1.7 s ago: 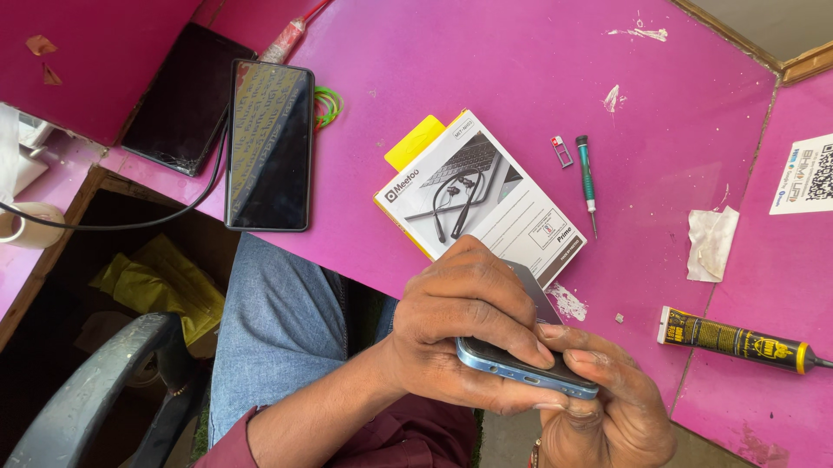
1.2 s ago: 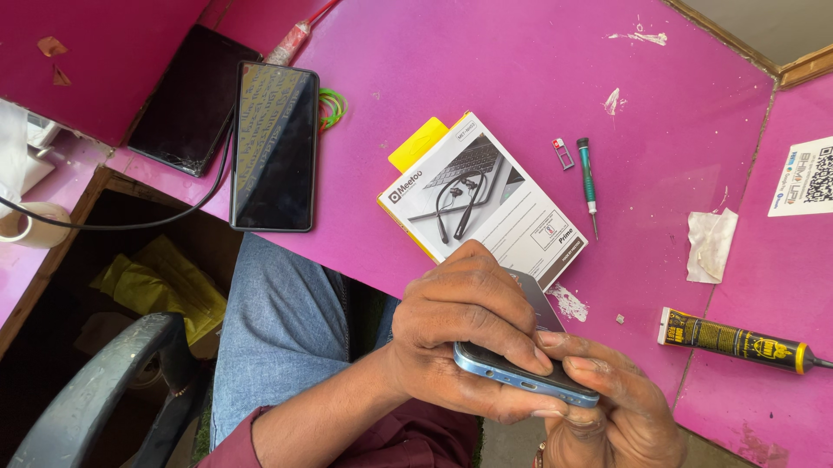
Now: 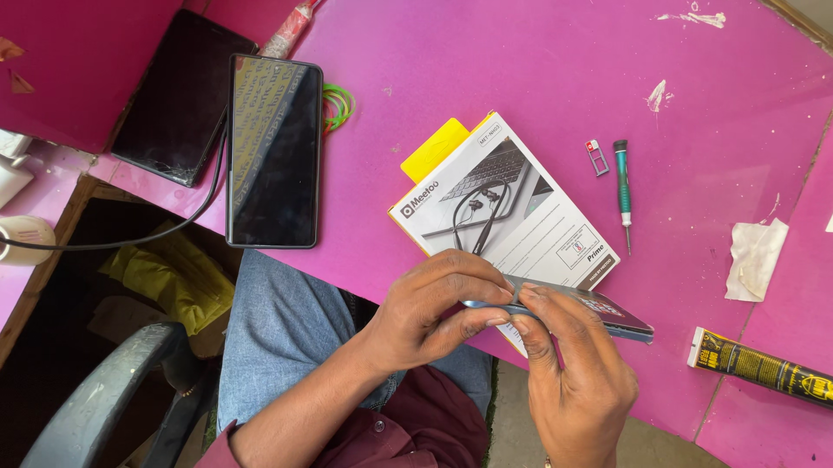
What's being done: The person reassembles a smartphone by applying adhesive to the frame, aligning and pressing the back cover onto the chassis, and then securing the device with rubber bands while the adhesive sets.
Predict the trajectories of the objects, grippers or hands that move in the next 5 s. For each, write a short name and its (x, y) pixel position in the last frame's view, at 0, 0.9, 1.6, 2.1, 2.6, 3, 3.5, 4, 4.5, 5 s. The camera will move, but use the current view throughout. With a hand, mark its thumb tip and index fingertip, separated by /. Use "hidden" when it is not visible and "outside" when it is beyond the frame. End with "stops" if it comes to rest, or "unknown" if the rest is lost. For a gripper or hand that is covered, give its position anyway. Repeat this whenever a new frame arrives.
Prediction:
blue smartphone with printed screen film: (560, 307) (538, 295) (533, 286) (534, 285) (644, 345) (568, 331) (562, 326) (557, 328) (545, 309) (554, 285)
left hand: (501, 324)/(503, 296) (547, 319)/(542, 295) (592, 322)/(602, 293) (594, 321)/(606, 287) (610, 373)/(624, 317) (573, 384)/(578, 328) (568, 386)/(562, 343) (564, 386)/(563, 342) (543, 353)/(533, 312) (497, 294)/(500, 259)
right hand: (516, 316)/(532, 291) (566, 319)/(581, 293) (626, 321)/(632, 298) (627, 315)/(625, 294) (712, 399)/(705, 351) (609, 383)/(620, 344) (604, 384)/(611, 350) (601, 390)/(608, 356) (584, 358)/(608, 318) (514, 294)/(524, 262)

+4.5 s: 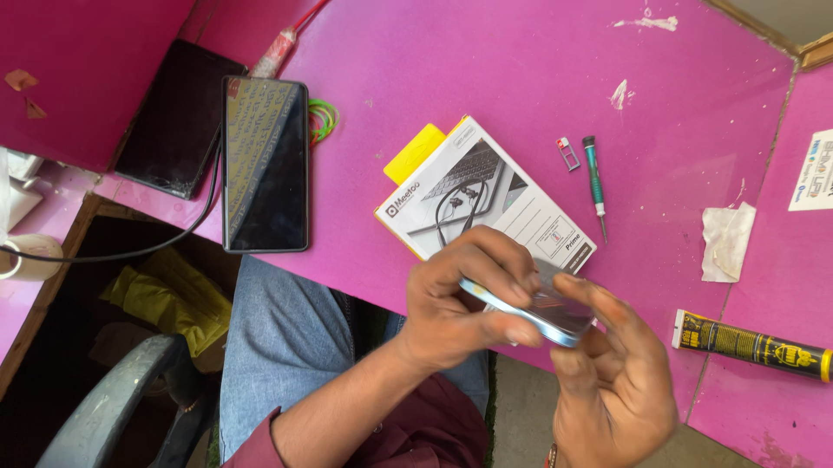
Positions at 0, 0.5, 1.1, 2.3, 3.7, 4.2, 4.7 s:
blue smartphone with printed screen film: (531, 299) (540, 277) (536, 275) (524, 270) (497, 252) (503, 274) (490, 283)
left hand: (531, 339)/(519, 301) (486, 290)/(488, 256) (500, 292)/(501, 255) (532, 288)/(528, 262) (486, 276)/(484, 205) (489, 305)/(478, 204) (479, 324)/(471, 219)
right hand: (571, 343)/(592, 304) (503, 289)/(510, 258) (526, 290)/(534, 258) (576, 296)/(585, 265) (567, 343)/(599, 304) (528, 330)/(577, 302) (521, 358)/(579, 336)

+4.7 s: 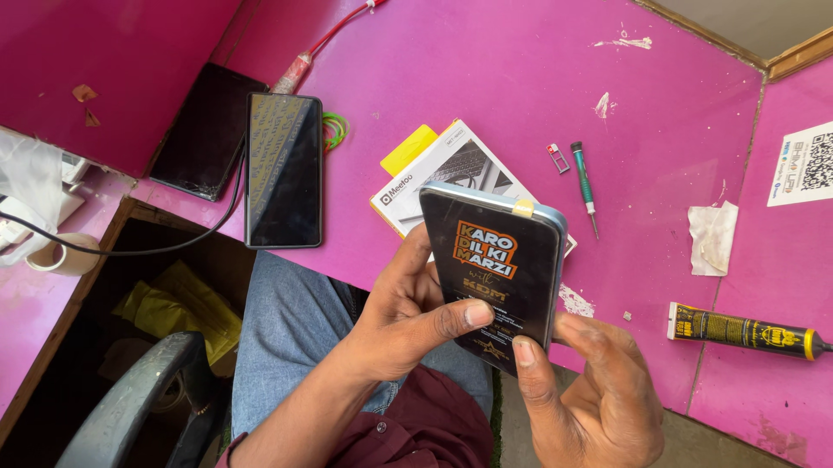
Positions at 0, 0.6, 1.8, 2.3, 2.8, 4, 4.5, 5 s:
blue smartphone with printed screen film: (491, 277) (476, 282) (498, 263) (484, 215) stops
left hand: (481, 315)/(471, 219) (471, 314)/(462, 214) (491, 281)/(479, 208) (486, 221)/(471, 163) (481, 225)/(464, 172) stops
right hand: (523, 348)/(576, 321) (511, 361)/(549, 328) (531, 298)/(554, 258) (517, 237)/(529, 201) (512, 240)/(524, 205) stops

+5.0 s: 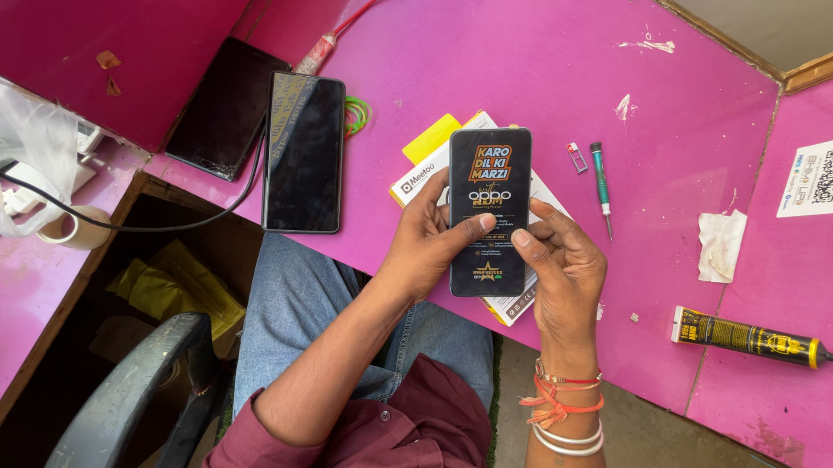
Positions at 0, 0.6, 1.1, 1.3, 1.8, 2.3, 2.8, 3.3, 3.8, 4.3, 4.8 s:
blue smartphone with printed screen film: (489, 212) (450, 199) (434, 221) (435, 221) (545, 350) (540, 383) (528, 366) (532, 372) (526, 375) (519, 383) (499, 338)
left hand: (490, 221)/(477, 166) (438, 210)/(427, 145) (416, 231)/(415, 152) (417, 232)/(415, 160) (479, 318)/(487, 241) (495, 389)/(513, 351) (500, 387)/(513, 344) (501, 389)/(518, 352) (498, 394)/(514, 345) (482, 395)/(497, 349) (497, 329)/(510, 296)
right hand: (520, 239)/(533, 205) (509, 320)/(550, 283) (505, 353)/(545, 330) (508, 352)/(544, 335) (559, 386)/(568, 318) (562, 411)/(598, 368) (585, 389)/(568, 342) (575, 408)/(587, 349) (546, 416)/(567, 361) (536, 422)/(549, 367) (533, 354)/(549, 313)

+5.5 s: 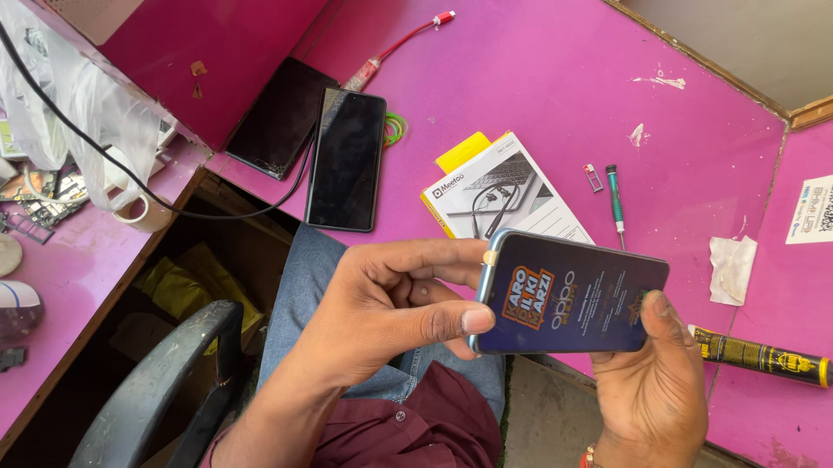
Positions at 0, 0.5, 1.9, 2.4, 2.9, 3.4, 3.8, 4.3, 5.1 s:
blue smartphone with printed screen film: (570, 295) (558, 291) (539, 364) (520, 365) (511, 331) (512, 343) (527, 257) (456, 249) (468, 284)
small SIM card tray: (594, 178) (594, 178) (594, 178) (594, 178) (594, 178) (594, 178) (594, 178) (594, 178) (559, 229)
left hand: (471, 316)/(491, 254) (470, 294)/(486, 235) (501, 369)/(514, 333) (502, 380)/(518, 342) (499, 361)/(509, 307) (497, 362)/(516, 321) (477, 270)/(333, 177) (470, 286)/(423, 170) (424, 300)/(463, 270)
right hand: (660, 302)/(648, 286) (647, 307)/(633, 285) (588, 427)/(597, 369) (551, 400)/(562, 359) (547, 354)/(569, 325) (552, 372)/(574, 337) (600, 346)/(621, 315) (623, 244)/(634, 240) (580, 170)/(590, 167)

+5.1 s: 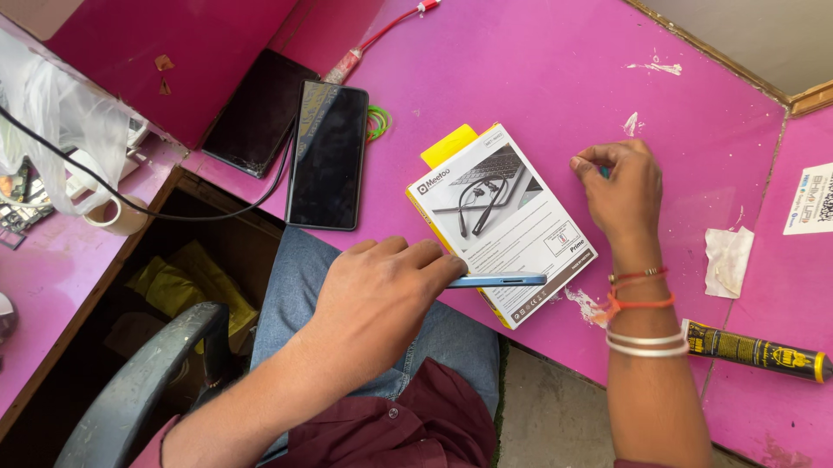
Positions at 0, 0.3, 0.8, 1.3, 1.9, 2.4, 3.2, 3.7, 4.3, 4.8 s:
blue smartphone with printed screen film: (458, 281) (464, 256) (481, 243) (473, 241) (475, 243) (504, 324) (485, 347) (491, 364) (486, 375) (475, 360)
small SIM card tray: (550, 223) (537, 242) (526, 238) (514, 233) hidden hidden hidden hidden hidden hidden
left hand: (413, 297)/(452, 267) (433, 254)/(453, 246) (441, 243)/(462, 227) (442, 239)/(463, 226) (443, 240)/(462, 226) (466, 349)/(477, 307) (463, 380)/(468, 332) (474, 389)/(467, 351) (463, 388)/(461, 354) (451, 390)/(434, 336)
right hand: (575, 160)/(585, 158) (555, 247)/(550, 228) (531, 253)/(520, 232) (521, 240)/(539, 212) (512, 257)/(515, 235) (533, 342)/(558, 312) (536, 389)/(572, 363) (559, 426)/(586, 372) (539, 426)/(565, 381) (518, 392)/(549, 341)

